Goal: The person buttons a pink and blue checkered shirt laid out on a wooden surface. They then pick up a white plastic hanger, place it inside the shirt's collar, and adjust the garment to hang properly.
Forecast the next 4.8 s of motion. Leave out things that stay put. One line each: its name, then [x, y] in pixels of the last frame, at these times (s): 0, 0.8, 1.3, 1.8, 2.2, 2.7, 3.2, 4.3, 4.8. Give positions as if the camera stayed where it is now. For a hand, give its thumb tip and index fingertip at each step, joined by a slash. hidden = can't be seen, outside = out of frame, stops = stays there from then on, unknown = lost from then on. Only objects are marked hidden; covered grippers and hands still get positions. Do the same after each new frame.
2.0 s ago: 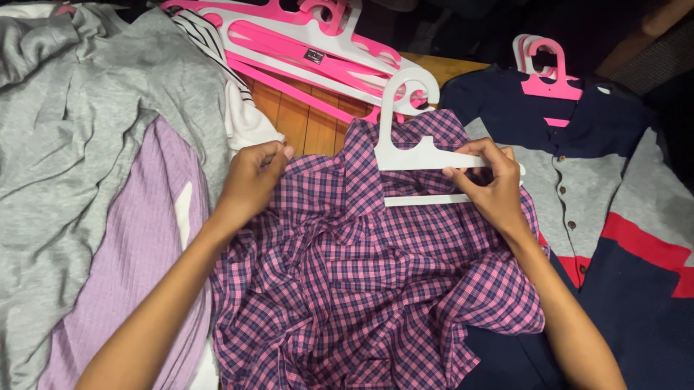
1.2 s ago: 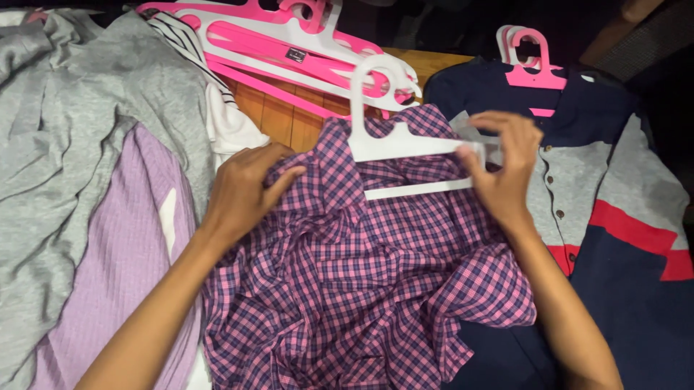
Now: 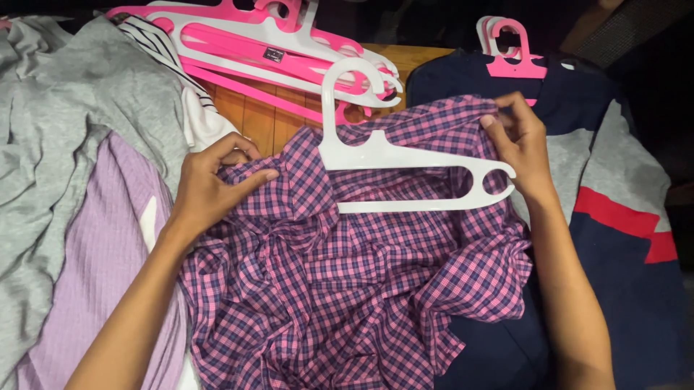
pink and blue checkered shirt: [349, 260] [356, 262] [344, 244] [341, 239] [342, 224] [340, 226] [345, 228] stops
white plastic hanger: [347, 157] [342, 155] [326, 108] [335, 104] [347, 79] [335, 91] stops
left hand: [277, 172]/[261, 157] [269, 171]/[249, 159] [250, 141]/[230, 132] [257, 131]/[247, 121] [278, 89]/[260, 77] [298, 133]/[291, 111] [316, 160]/[331, 153] [347, 255]/[334, 232] [346, 239]/[341, 245]
right hand: [487, 120]/[490, 110] [510, 124]/[512, 118] [449, 170]/[457, 140] [389, 228]/[378, 192] [402, 228]/[386, 169] [400, 226]/[383, 202] [416, 222]/[408, 200] [370, 263]/[363, 222] [365, 256]/[353, 201]

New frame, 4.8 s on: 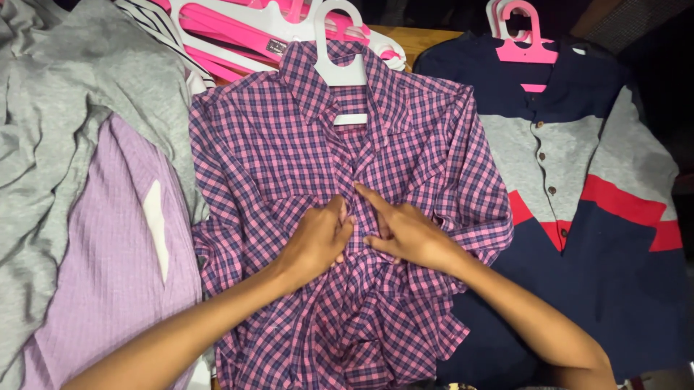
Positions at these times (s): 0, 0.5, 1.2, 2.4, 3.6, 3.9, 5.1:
left hand: [353, 227]/[348, 233] [344, 220]/[343, 181] [341, 234]/[327, 178] [344, 221]/[345, 216] [347, 206]/[349, 210] [347, 206]/[349, 208] [352, 220]/[353, 207]
right hand: [372, 244]/[360, 189] [372, 246]/[363, 175] [362, 160]/[350, 130] [363, 214]/[362, 210] [365, 209]/[360, 198] stops

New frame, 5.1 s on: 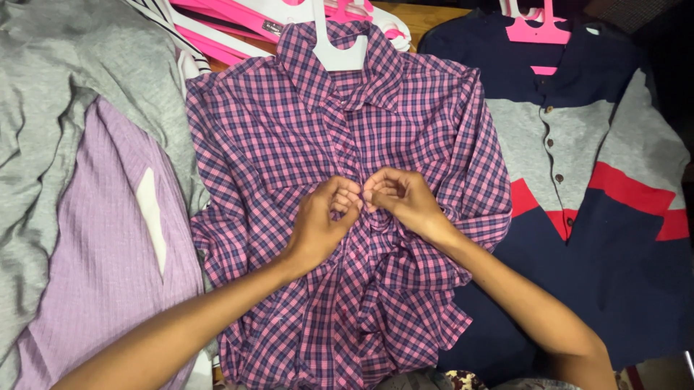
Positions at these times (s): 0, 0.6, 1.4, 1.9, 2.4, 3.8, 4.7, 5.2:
pink and blue checkered shirt: [354, 214] [355, 217] [353, 218] [351, 216] [350, 207] [354, 256] [349, 254] [347, 223]
left hand: [354, 210]/[355, 196] [357, 209]/[357, 198] [350, 201]/[355, 194] [337, 194]/[345, 182] [276, 84]/[288, 79] [276, 336]/[271, 283] [370, 309]/[360, 292] [340, 226]/[346, 208]
right hand: [368, 197]/[363, 189] [371, 201]/[370, 192] [367, 194]/[369, 166] [384, 201]/[372, 174] [418, 234]/[426, 229] [567, 328]/[542, 309] [451, 266]/[437, 247] [368, 217]/[366, 201]

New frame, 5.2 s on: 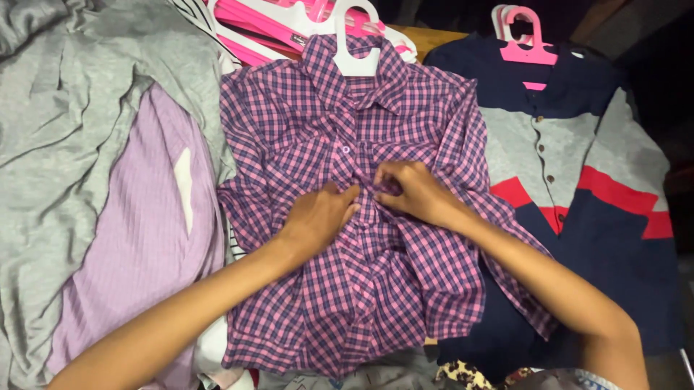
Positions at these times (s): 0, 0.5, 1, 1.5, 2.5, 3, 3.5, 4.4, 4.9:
pink and blue checkered shirt: [360, 206] [362, 195] [363, 191] [359, 184] stops
left hand: [354, 208]/[359, 194] [359, 211]/[371, 199] [347, 211]/[360, 195] [343, 151]/[326, 116] [343, 165]/[349, 154] [350, 183]/[330, 160] [348, 174]/[344, 159] [349, 173]/[345, 150] [355, 179]/[346, 155]
right hand: [379, 201]/[378, 186] [395, 145]/[397, 138] [395, 139]/[372, 147] [369, 134]/[368, 119] [357, 169]/[353, 161] [358, 174]/[359, 164] [363, 175]/[360, 165] stops

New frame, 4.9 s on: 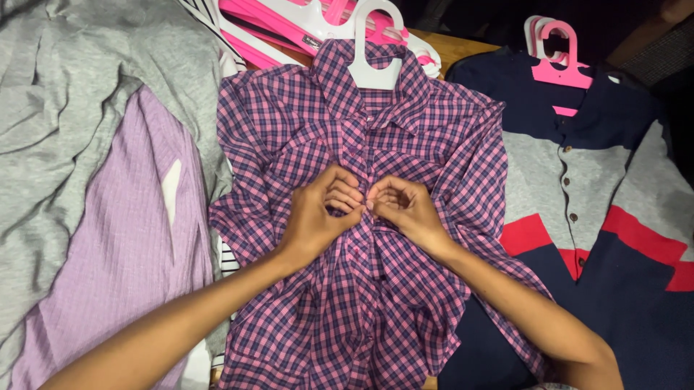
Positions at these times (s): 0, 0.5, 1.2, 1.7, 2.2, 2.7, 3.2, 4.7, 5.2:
left hand: [361, 213]/[354, 186] [365, 212]/[363, 196] [370, 211]/[365, 207] [367, 212]/[364, 204] [363, 206]/[364, 201] [356, 203]/[363, 197] [362, 215]/[366, 205] [361, 249]/[357, 236] [357, 250]/[344, 204]
right hand: [371, 208]/[368, 196] [373, 204]/[368, 195] [369, 201]/[366, 195] [368, 207]/[368, 195] [370, 206]/[369, 195] [372, 200]/[372, 196] [376, 195]/[377, 189] [379, 234]/[376, 219] [380, 237]/[376, 226]

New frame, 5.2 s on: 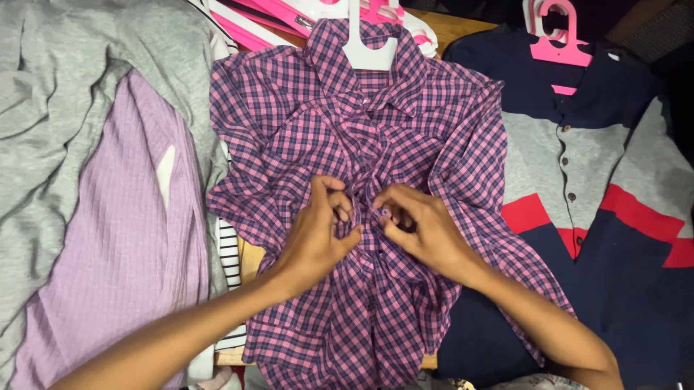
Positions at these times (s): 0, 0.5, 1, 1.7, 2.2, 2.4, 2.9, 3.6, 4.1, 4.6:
left hand: [355, 234]/[342, 188] [365, 232]/[365, 220] [369, 225]/[370, 214] [367, 227]/[362, 219] [367, 229]/[365, 219] [369, 228]/[364, 220] [365, 225]/[363, 221] [374, 239]/[367, 208] [357, 247]/[353, 239] [357, 243]/[349, 236]
right hand: [378, 220]/[374, 208] [378, 221]/[372, 210] [376, 216]/[373, 205] [383, 213]/[374, 210] [377, 219]/[380, 213] [377, 220]/[380, 212] [377, 220]/[379, 212] [384, 202]/[384, 194] [423, 162]/[425, 155] [392, 209]/[387, 162]

